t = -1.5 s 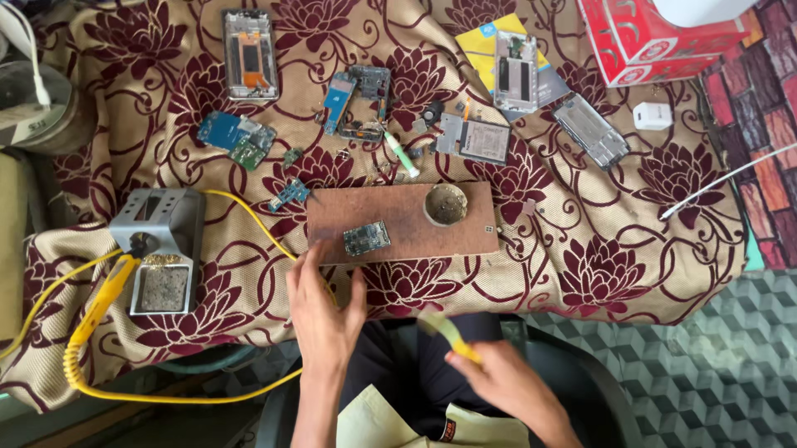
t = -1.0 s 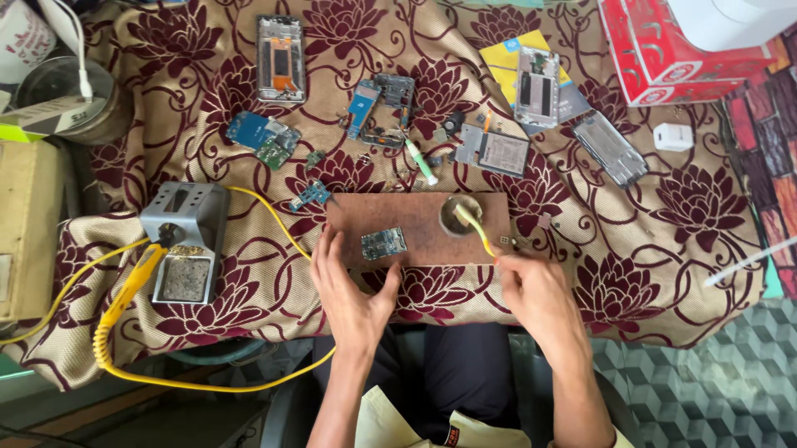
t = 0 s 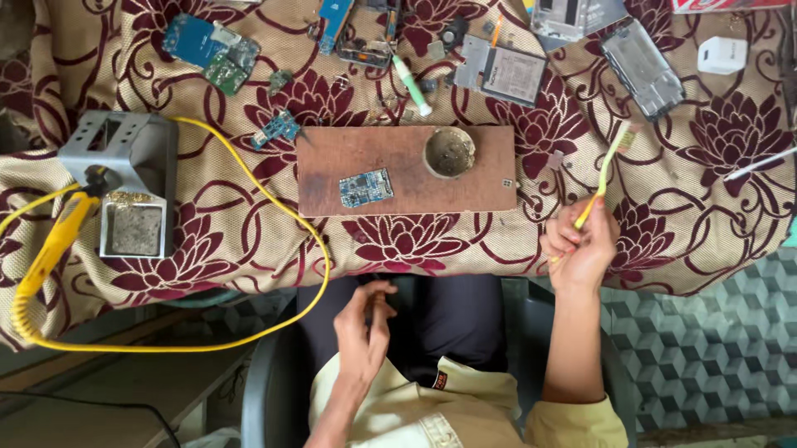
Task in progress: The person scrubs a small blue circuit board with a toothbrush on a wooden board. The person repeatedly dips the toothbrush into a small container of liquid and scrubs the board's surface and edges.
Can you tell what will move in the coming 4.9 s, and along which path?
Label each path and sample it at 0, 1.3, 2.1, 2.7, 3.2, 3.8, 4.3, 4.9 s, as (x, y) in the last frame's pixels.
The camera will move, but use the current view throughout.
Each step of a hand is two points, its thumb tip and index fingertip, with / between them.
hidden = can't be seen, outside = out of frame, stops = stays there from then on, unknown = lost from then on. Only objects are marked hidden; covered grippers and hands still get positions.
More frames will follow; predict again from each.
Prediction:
yellow and green toothbrush: (595, 199) (595, 191) (395, 227) (423, 209) (431, 208) (424, 208) (420, 211) (386, 203)
small blue circuit board: (365, 188) (365, 188) (346, 186) (348, 191) (354, 185) stops
left hand: (376, 300)/(385, 284) (426, 288)/(414, 263) (347, 212)/(319, 167) (339, 213)/(314, 161) (299, 182)/(281, 156) (289, 177)/(243, 150) (351, 197)/(289, 141) (353, 203)/(305, 152)
right hand: (605, 200)/(579, 214) (615, 192)/(575, 207) (403, 247)/(396, 218) (430, 232)/(430, 210) (438, 234)/(436, 217) (436, 233)/(433, 207) (431, 236)/(426, 206) (400, 251)/(392, 216)

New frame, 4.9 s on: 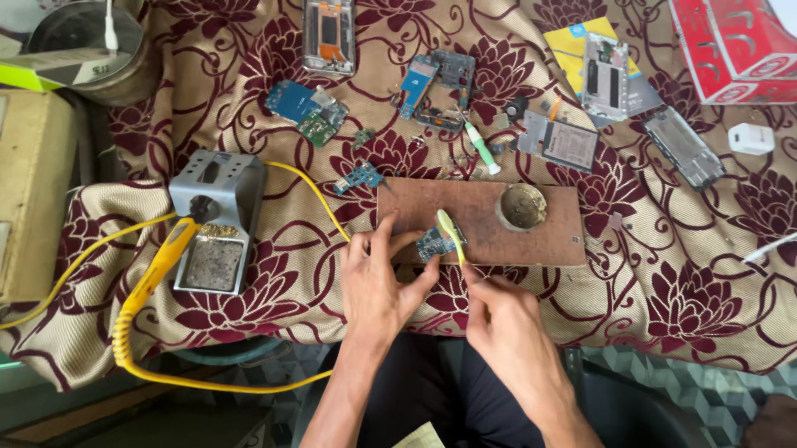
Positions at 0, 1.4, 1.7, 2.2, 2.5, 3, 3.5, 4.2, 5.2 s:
yellow and green toothbrush: (463, 261) (498, 224) stops
left hand: (432, 261)/(396, 213) (430, 260)/(403, 222) (433, 258)/(405, 221) (437, 258)/(409, 220) (438, 258)/(410, 220) (441, 258)/(412, 219) (442, 259)/(413, 217) (440, 260)/(411, 221) (438, 259)/(406, 219)
right hand: (478, 308)/(468, 274) (533, 331)/(540, 325) (529, 363)/(562, 342) (530, 350)/(569, 328) (534, 347)/(552, 315) (532, 346)/(541, 321) (537, 340)/(541, 320) (536, 342)/(540, 324) (561, 375)/(547, 363)

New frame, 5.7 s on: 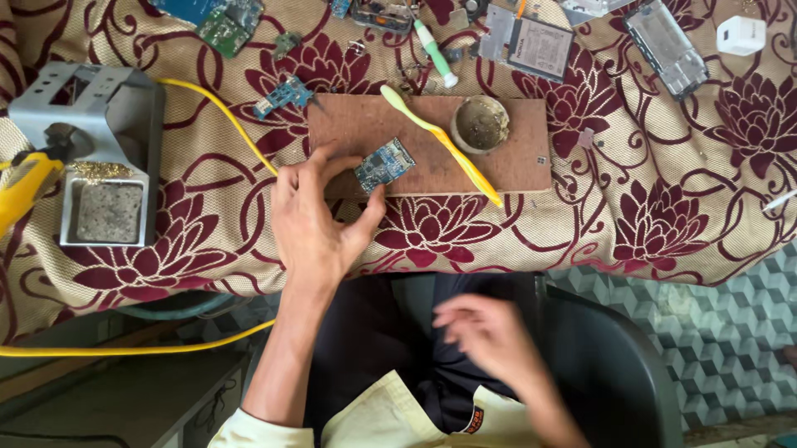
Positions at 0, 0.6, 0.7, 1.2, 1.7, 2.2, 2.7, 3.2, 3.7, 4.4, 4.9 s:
yellow and green toothbrush: (447, 143) (447, 143) (447, 143) (447, 143) (430, 195) (423, 189) (418, 212) (410, 194) (405, 197) (408, 206) (409, 203)
left hand: (377, 191)/(338, 147) (377, 189)/(334, 142) (374, 192)/(333, 145) (377, 195)/(335, 144) (370, 192)/(329, 129) (374, 189)/(340, 132) (372, 189)/(343, 140) (369, 197)/(343, 137) (369, 190)/(342, 135) (369, 191)/(345, 146) (368, 190)/(340, 139)
right hand: (454, 315)/(438, 312) (368, 301)/(377, 301) (435, 309)/(425, 306) (504, 217)/(507, 206) (473, 225)/(463, 190) (464, 248)/(447, 205) (454, 272)/(434, 225) (433, 228)/(434, 226) (413, 237)/(407, 198) (417, 247)/(410, 218) (422, 242)/(421, 239)

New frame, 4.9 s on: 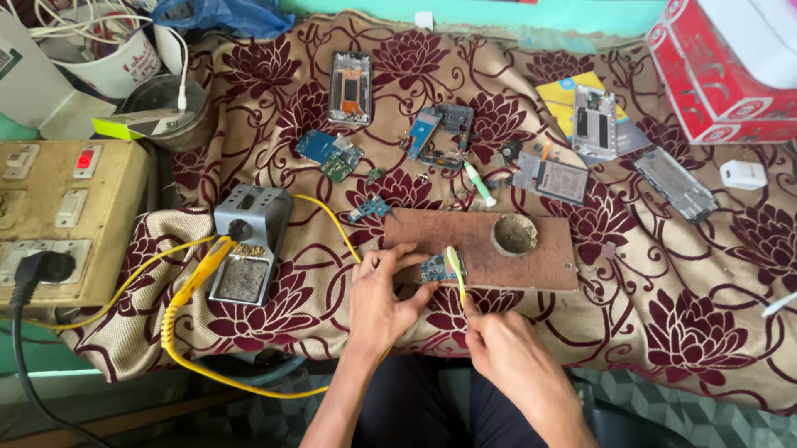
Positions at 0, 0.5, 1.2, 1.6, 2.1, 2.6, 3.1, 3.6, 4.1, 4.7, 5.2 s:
yellow and green toothbrush: (464, 300) (464, 303) (467, 299) (467, 304) (470, 312) (521, 276) (478, 305) (478, 292) (479, 289) (476, 287) (475, 284)
left hand: (433, 286)/(416, 248) (434, 287)/(417, 251) (436, 284)/(420, 249) (435, 283)/(418, 247) (436, 284)/(417, 247) (428, 290)/(413, 240) (429, 289)/(425, 250) (434, 290)/(429, 256) (433, 298)/(430, 261) (434, 289)/(425, 247) (435, 287)/(426, 250)
right hand: (475, 336)/(474, 334) (475, 332)/(474, 318) (476, 326)/(471, 303) (473, 332)/(465, 286) (475, 342)/(470, 297) (525, 301)/(519, 276) (496, 323)/(483, 298) (491, 313)/(479, 287) (490, 306)/(481, 283) (482, 305)/(476, 281) (481, 303)/(477, 278)

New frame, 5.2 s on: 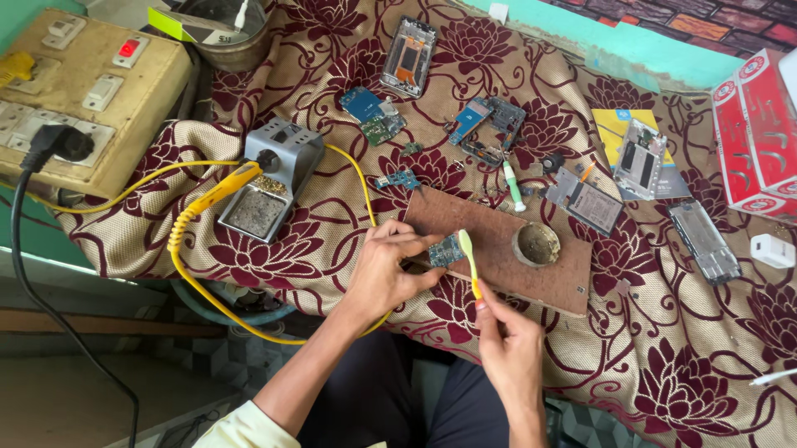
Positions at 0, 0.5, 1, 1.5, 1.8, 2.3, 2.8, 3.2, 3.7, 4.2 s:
yellow and green toothbrush: (476, 286) (474, 289) (479, 287) (478, 296) (477, 298) (480, 300) (477, 306) (473, 305) stops
right hand: (477, 306)/(478, 281) (476, 309)/(477, 285) (481, 308)/(481, 282) (482, 314)/(481, 290) (484, 317)/(481, 291) (487, 320)/(485, 295) (482, 327)/(480, 304) (479, 318)/(478, 295) (474, 325)/(475, 302) (472, 328)/(473, 302)

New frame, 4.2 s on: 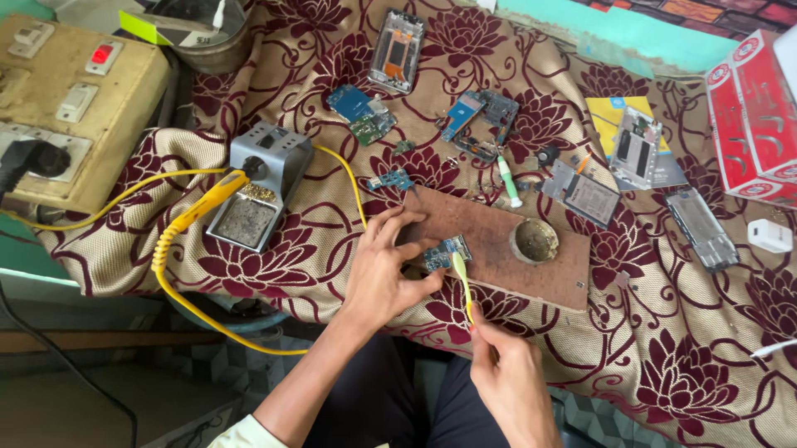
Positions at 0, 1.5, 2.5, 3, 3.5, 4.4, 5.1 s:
yellow and green toothbrush: (470, 310) (467, 283) (473, 288) (471, 290) (477, 301) (476, 296) (481, 306)
right hand: (473, 328)/(473, 302) (469, 301)/(467, 278) (477, 317)/(479, 290) (475, 318)/(474, 293) (482, 319)/(479, 294) (504, 315)/(520, 291) (494, 386)/(501, 381)

